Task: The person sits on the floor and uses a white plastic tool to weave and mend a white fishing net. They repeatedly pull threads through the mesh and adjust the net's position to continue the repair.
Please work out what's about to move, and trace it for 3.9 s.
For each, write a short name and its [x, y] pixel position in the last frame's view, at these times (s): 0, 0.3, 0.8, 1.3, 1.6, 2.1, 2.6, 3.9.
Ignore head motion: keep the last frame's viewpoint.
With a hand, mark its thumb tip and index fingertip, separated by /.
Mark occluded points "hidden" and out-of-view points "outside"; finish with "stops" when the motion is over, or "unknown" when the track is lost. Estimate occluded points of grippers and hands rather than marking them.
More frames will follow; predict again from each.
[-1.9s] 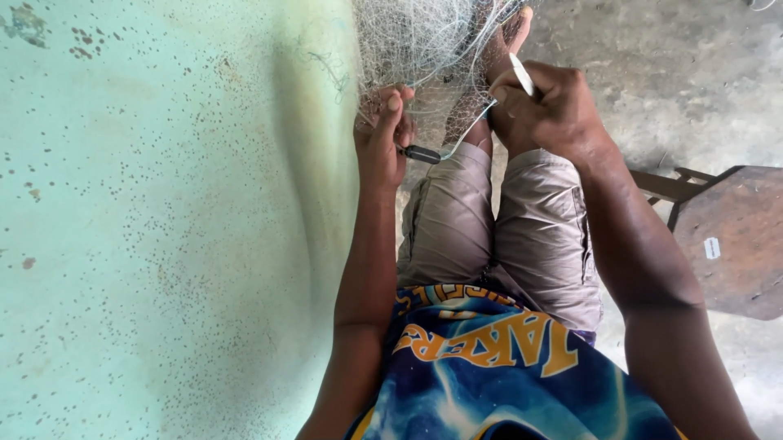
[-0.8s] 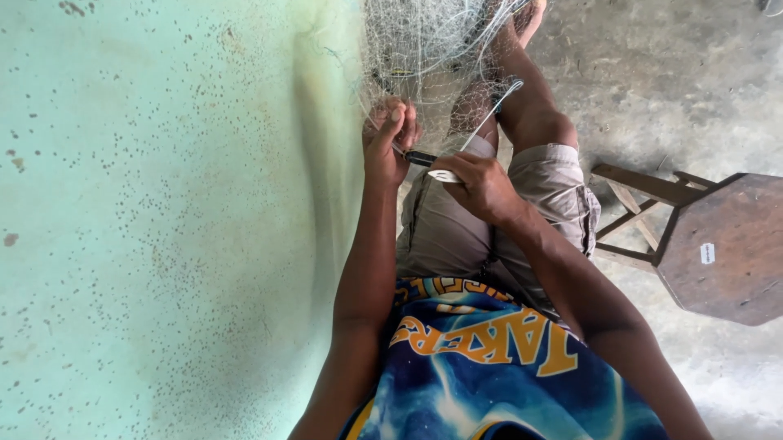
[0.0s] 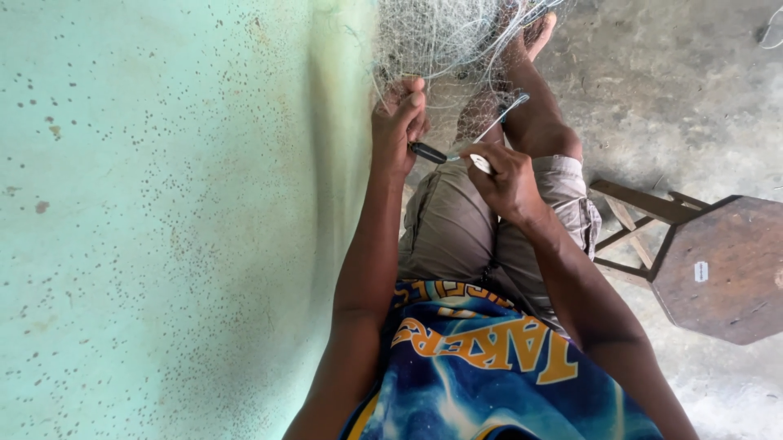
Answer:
white plastic netting needle: [482, 165] [499, 174] [515, 162] [475, 74] [346, 123] [474, 97] [468, 95] [474, 70]
white fishing net: [438, 46] [438, 48] [436, 45] [428, 31] outside [454, 24] [462, 24] [452, 22]
left hand: [422, 96]/[425, 89] [428, 107]/[429, 101] [419, 103]/[412, 88] [430, 94]/[421, 80] [446, 95]/[424, 105] [436, 94]/[425, 85] [446, 96]/[436, 94] [461, 81]/[460, 85]
right hand: [467, 163]/[463, 152] [480, 166]/[474, 167] [495, 154]/[489, 154] [497, 34]/[472, 54] [384, 104]/[368, 98] [478, 103]/[488, 82] [468, 105]/[477, 87] [468, 101]/[472, 91]

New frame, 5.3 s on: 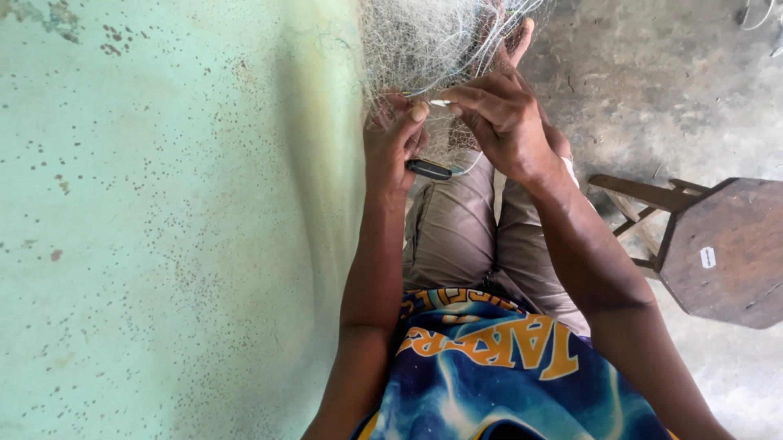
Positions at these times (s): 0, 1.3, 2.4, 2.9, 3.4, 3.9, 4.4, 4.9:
white plastic netting needle: [445, 104] [432, 104] hidden [513, 221] [490, 225] [478, 259] [477, 249] [501, 212]
white fishing net: [425, 49] [421, 38] [441, 44] [443, 54] [440, 64] [439, 86] [446, 80] [444, 78]
left hand: [422, 111]/[420, 120] [428, 113]/[416, 122] [433, 98]/[426, 108] [428, 109]/[410, 109] [429, 119]/[407, 115] [428, 151]/[411, 143] [441, 112]/[436, 134] [394, 115]/[407, 121]
right hand: [453, 109]/[445, 94] [437, 92]/[434, 97] [497, 217]/[481, 197] [522, 201]/[497, 198] [470, 223]/[465, 216] [464, 255]/[456, 251] [464, 247]/[459, 246] [486, 216]/[474, 222]

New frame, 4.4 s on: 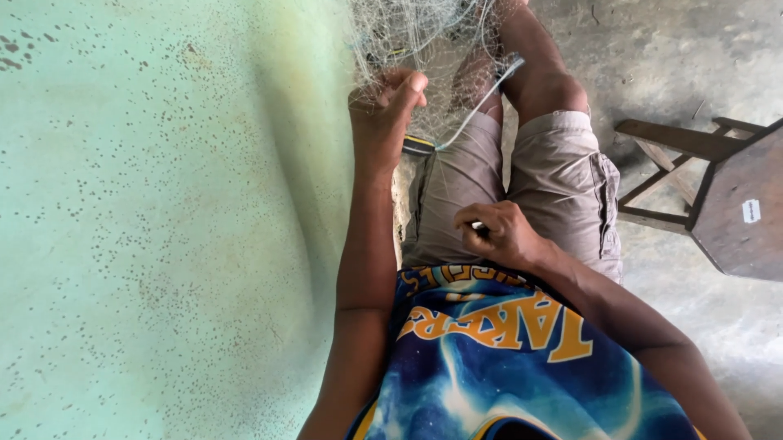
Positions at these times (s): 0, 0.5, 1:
white plastic netting needle: [477, 226] [499, 187] [483, 83]
white fishing net: [422, 43] [419, 41] [414, 27]
left hand: [419, 82]/[418, 107] [365, 92]/[385, 95] [385, 114]/[385, 112]
right hand: [464, 225]/[458, 224] [483, 193]/[471, 199] [448, 108]/[446, 69]

